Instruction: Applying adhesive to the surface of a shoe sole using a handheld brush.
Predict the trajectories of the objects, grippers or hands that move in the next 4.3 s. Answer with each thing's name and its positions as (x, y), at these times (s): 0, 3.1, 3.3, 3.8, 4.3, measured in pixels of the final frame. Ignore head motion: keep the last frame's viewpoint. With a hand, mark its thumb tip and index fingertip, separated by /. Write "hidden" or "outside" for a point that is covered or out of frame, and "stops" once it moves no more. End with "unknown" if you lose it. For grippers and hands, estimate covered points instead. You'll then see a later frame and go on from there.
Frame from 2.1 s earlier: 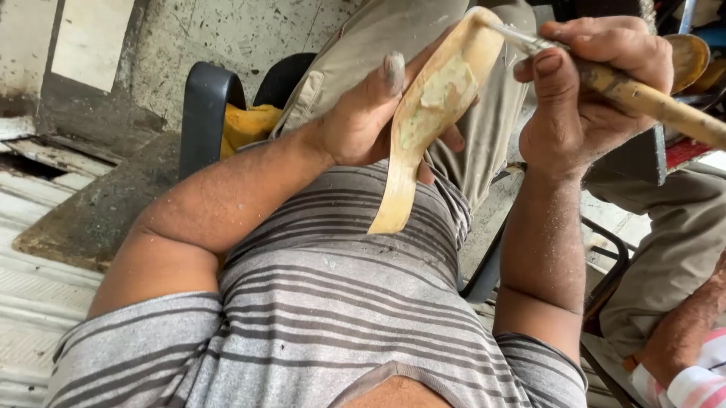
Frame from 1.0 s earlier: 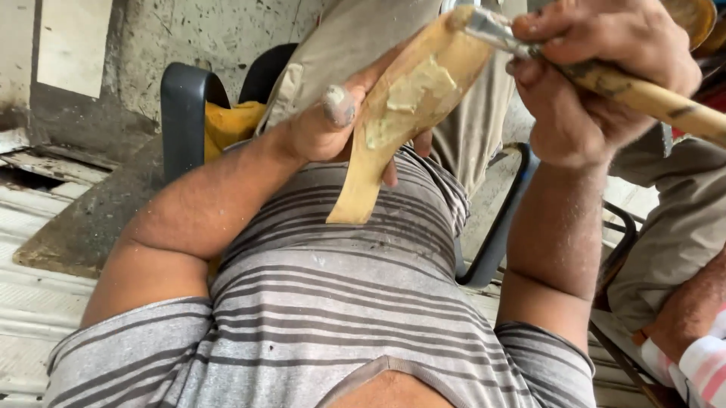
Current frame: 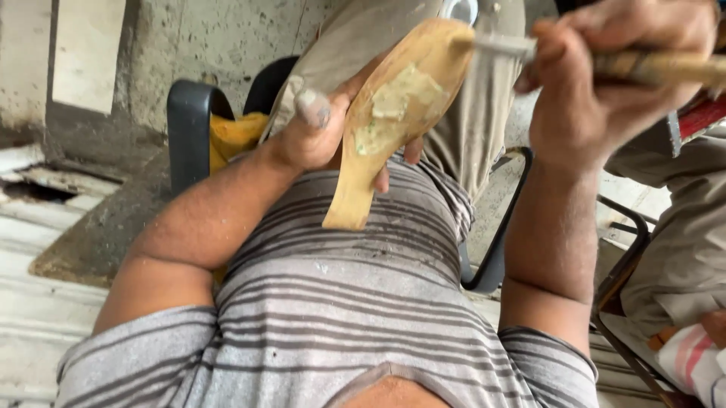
tan shoe sole with large pale patch: (392, 108) (505, 43) (442, 38) (354, 67) (361, 70)
long wooden-handled brush: (624, 66) outside outside (546, 71) (590, 49)
left hand: (306, 101)/(407, 51) (449, 119)/(511, 66) (392, 119)/(430, 43) (322, 147)/(347, 50) (337, 157)/(355, 53)
right hand: (572, 14)/(613, 31) outside (654, 57)/(660, 44) (486, 30)/(502, 61) (546, 38)/(543, 44)

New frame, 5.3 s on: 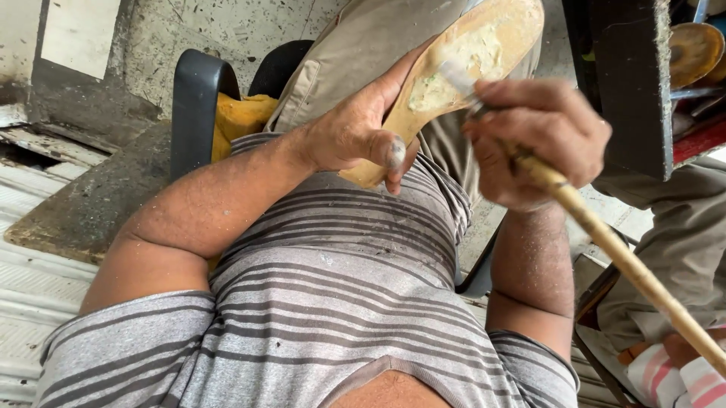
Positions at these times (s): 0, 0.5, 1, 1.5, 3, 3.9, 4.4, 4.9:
tan shoe sole with large pale patch: (454, 77) (444, 84) (438, 88) (432, 95) (431, 79) (363, 81) (408, 85) (416, 93)
long wooden-handled brush: (561, 195) (661, 71) (587, 131) (590, 64) (622, 60) (617, 58) (605, 124) (616, 112)
left hand: (401, 155)/(446, 36) (380, 155)/(446, 45) (371, 92)/(457, 48) (350, 64)/(454, 55) (338, 113)/(425, 46) (335, 89)/(376, 42) (368, 114)/(423, 38) (372, 130)/(426, 38)
right hand: (480, 118)/(486, 126) (633, 44)/(672, 47) (502, 87)/(541, 91) (515, 40)/(570, 42) (558, 7)/(586, 25) (580, 48)/(580, 49) (529, 74)/(525, 104) (545, 67)/(548, 94)

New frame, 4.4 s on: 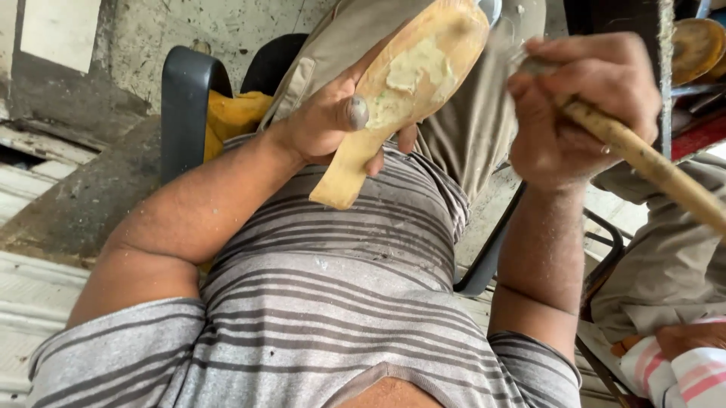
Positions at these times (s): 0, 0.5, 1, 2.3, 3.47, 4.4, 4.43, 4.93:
tan shoe sole with large pale patch: (404, 86) (417, 93) (411, 95) (363, 99) (485, 5) outside outside outside
long wooden-handled brush: (607, 130) (635, 115) (676, 89) (447, 220) outside outside outside (707, 70)
left hand: (363, 117)/(420, 36) (366, 134)/(423, 36) (339, 112)/(414, 36) (321, 141)/(375, 82) (345, 35)/(422, 1) outside outside unknown
right hand: (529, 77)/(524, 108) (545, 69)/(548, 98) (576, 50)/(600, 64) (422, 172)/(419, 188) outside (637, 107)/(637, 108) (639, 108)/(641, 109) (631, 105)/(636, 109)

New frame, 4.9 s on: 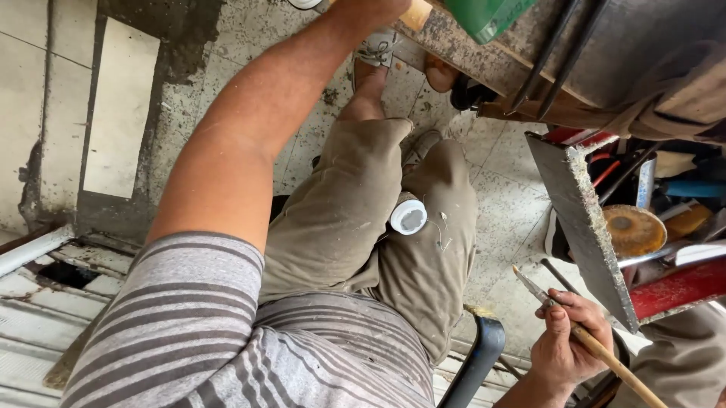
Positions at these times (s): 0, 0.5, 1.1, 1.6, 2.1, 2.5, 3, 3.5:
tan shoe sole with small pale flecks: hidden hidden (394, 304) (321, 403) (277, 313) (234, 322) outside (122, 403)
long wooden-handled brush: (588, 340) (585, 359) (567, 256) (394, 338) (489, 283) (580, 329) (384, 306) (348, 313)
right hand: (558, 309)/(566, 309) (546, 322)/(556, 322) (411, 379)/(455, 258) outside/(324, 398) (434, 322)/(418, 312) (487, 362)/(487, 356) (375, 365)/(385, 331) unknown

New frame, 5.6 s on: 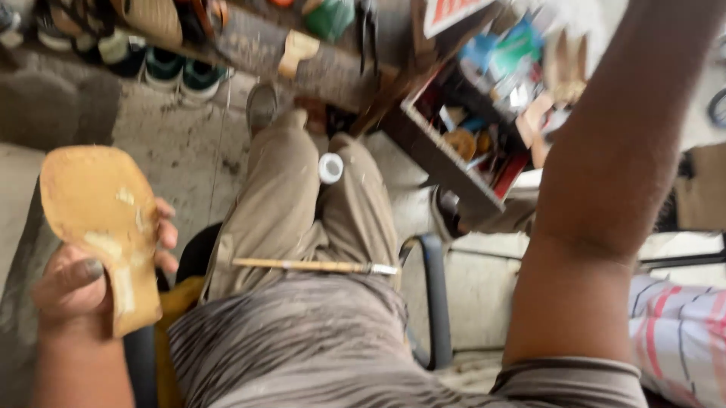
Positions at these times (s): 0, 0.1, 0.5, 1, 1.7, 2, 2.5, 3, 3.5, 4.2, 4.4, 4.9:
tan shoe sole with small pale flecks: (109, 227) (105, 220) (163, 236) (204, 230) (245, 240) (228, 233) (263, 225) (330, 224) (338, 219) (324, 230) (325, 225) (326, 231)
long wooden-handled brush: (315, 266) (315, 266) (313, 275) (440, 197) (426, 176) (421, 176) (435, 177) (436, 189) (425, 204) (437, 182) (449, 213) (435, 169)
left hand: (95, 259)/(138, 184) (89, 258)/(147, 200) (138, 266)/(179, 201) (189, 243)/(225, 204) (236, 258)/(263, 222) (230, 240)/(241, 206) (253, 234)/(282, 197) (323, 266)/(339, 179) (330, 261)/(346, 174) (294, 279)/(341, 193) (292, 278)/(337, 188) (295, 268)/(343, 196)

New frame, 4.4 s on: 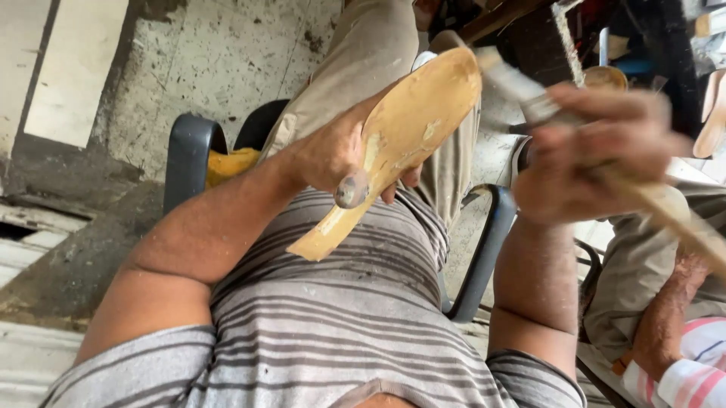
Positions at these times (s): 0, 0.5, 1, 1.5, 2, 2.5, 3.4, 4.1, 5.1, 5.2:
tan shoe sole with small pale flecks: (403, 136) (401, 145) (377, 151) (386, 143) (374, 130) (376, 126) (342, 161) (341, 138) (356, 127) (353, 115)
long wooden-handled brush: (607, 176) (614, 99) (499, 145) (586, 83) (576, 158) (589, 78) (531, 106) (535, 112) (518, 169) (498, 196)
left hand: (345, 187)/(432, 93) (352, 176)/(435, 106) (333, 84)/(448, 144) (344, 144)/(429, 121) (314, 148)/(428, 86) (325, 157)/(408, 98) (328, 207)/(371, 158) (325, 166)/(366, 138) (328, 160)/(378, 142) (332, 146)/(376, 132)
right hand: (558, 123)/(571, 140) (584, 67)/(616, 77) (440, 132)/(472, 131) (543, 54)/(573, 68) (513, 121)/(517, 121) (547, 58)/(572, 53) (471, 89)/(471, 85) (532, 113)/(525, 114) (451, 127)/(462, 146) (415, 159)/(434, 171)

